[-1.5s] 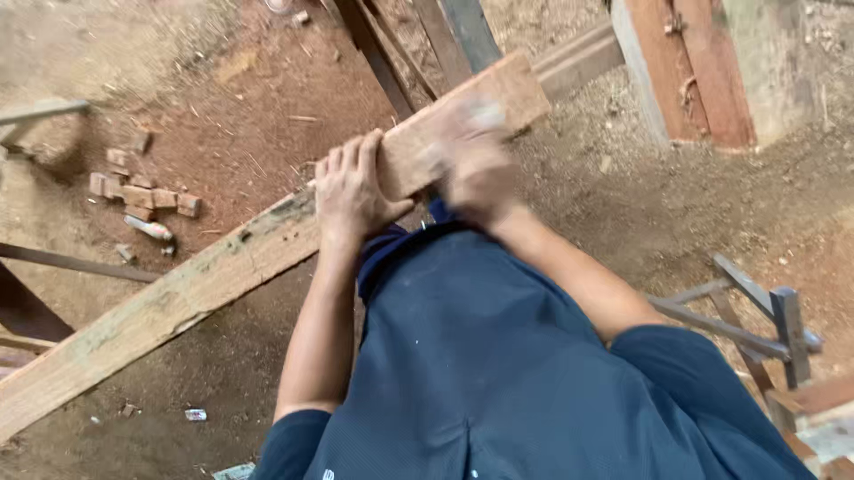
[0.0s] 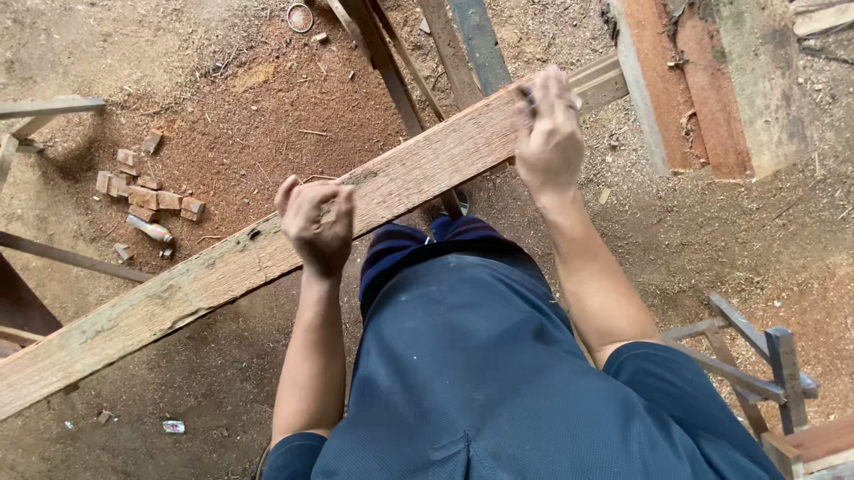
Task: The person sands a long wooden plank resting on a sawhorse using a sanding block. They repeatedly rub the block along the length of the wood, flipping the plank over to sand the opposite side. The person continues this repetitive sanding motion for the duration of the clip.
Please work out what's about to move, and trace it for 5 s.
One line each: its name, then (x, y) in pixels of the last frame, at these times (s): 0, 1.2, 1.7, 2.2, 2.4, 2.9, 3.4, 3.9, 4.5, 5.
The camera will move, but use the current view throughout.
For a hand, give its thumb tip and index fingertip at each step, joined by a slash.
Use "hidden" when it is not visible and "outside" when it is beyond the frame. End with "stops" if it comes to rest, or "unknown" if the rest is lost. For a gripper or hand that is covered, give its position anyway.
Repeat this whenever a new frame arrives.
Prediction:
folded sandpaper block: (550, 97) (421, 156) (372, 208) (491, 119) (417, 176) (423, 165) (431, 163) (518, 87) (461, 155) (499, 114)
long wooden plank: (254, 257) (200, 276) (193, 289) (191, 293) (194, 291) (204, 284) (195, 291) (222, 262) (262, 219) (265, 208)
left hand: (340, 187)/(344, 188) (350, 235)/(298, 174) (342, 239)/(291, 181) (341, 242)/(290, 186) (342, 242)/(291, 187) (343, 242)/(295, 190) (376, 245)/(308, 171) (406, 216)/(334, 142) (444, 168)/(438, 133) (495, 132)/(490, 101)
right hand: (502, 114)/(502, 93) (443, 148)/(431, 140) (389, 205)/(374, 207) (477, 126)/(470, 125) (423, 175)/(417, 174) (436, 190)/(424, 187) (429, 168)/(419, 165) (471, 123)/(467, 112) (467, 128)/(457, 130) (464, 41)/(464, 40)

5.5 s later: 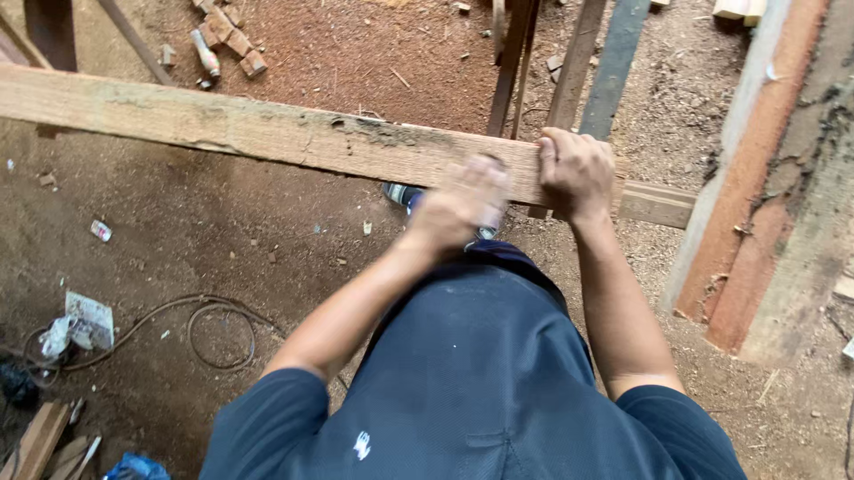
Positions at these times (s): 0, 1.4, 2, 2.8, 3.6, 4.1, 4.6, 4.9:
folded sandpaper block: (491, 191) (525, 175) (426, 164) (467, 142) (468, 170) (388, 199) (428, 212) (436, 193)
long wooden plank: (280, 133) (295, 120) (284, 114) (266, 107) (263, 130) (194, 196) (219, 191) (287, 165)
left hand: (465, 186)/(487, 165) (497, 174)/(524, 144) (415, 157)/(447, 144) (452, 139)/(454, 133) (451, 182)/(462, 149) (384, 217)/(399, 188) (416, 227)/(448, 197) (406, 217)/(440, 185)
right hand: (549, 134)/(548, 131) (568, 119)/(566, 113) (570, 113)/(572, 109) (579, 94)/(580, 91) (554, 125)/(561, 126) (464, 220)/(478, 206) outside outside

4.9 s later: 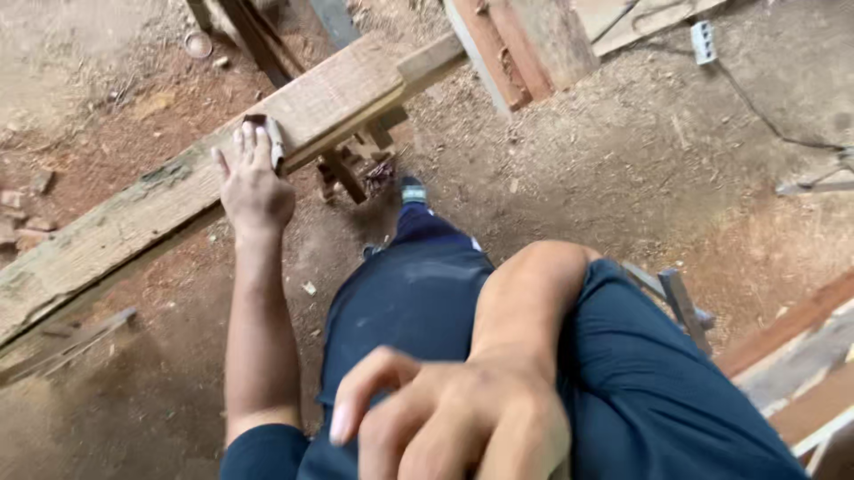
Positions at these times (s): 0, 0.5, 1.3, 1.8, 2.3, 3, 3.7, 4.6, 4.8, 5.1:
folded sandpaper block: (266, 139) (339, 78) (268, 33) (246, 58) (252, 56) (228, 108) (250, 81) (167, 78) (179, 81) (220, 38)
long wooden plank: (127, 224) (112, 208) (116, 157) (131, 138) (136, 151) (142, 144) (129, 165) (91, 169) (96, 164) (105, 157)
left hand: (260, 177)/(264, 131) (329, 100)/(322, 70) (276, 35)/(272, 28) (242, 74)/(221, 59) (253, 51)/(230, 44) (236, 96)/(223, 95) (264, 83)/(261, 80) (181, 65)/(171, 64) (162, 85)/(163, 88) (180, 47)/(187, 51)
right hand: outside (438, 84)/(416, 107) outside outside outside outside outside outside outside outside

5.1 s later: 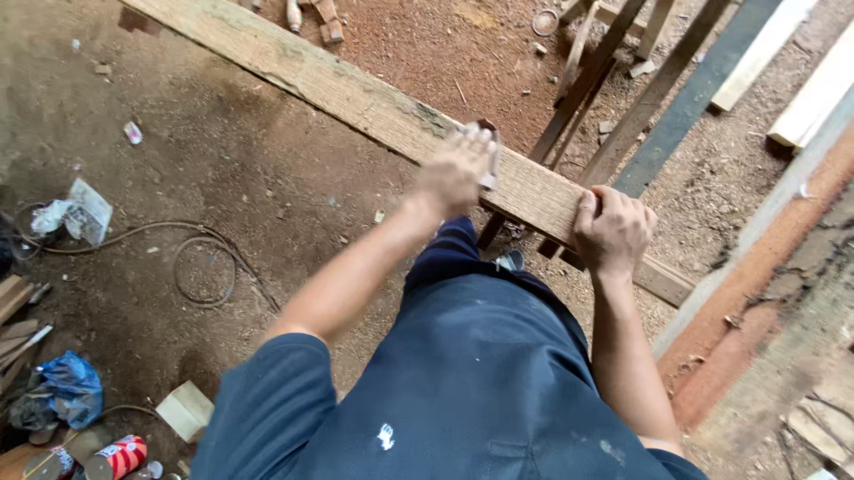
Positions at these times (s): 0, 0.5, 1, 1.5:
folded sandpaper block: (484, 151) (479, 149) (454, 169) (342, 86)
long wooden plank: (340, 91) (339, 90) (337, 99) (241, 81)
left hand: (457, 127)/(460, 126) (453, 146)/(451, 139) (439, 155)/(453, 165) (334, 88)/(340, 71)
right hand: (590, 190)/(592, 189) (593, 188)/(594, 187) (576, 196)/(579, 196) (404, 146)/(405, 146)

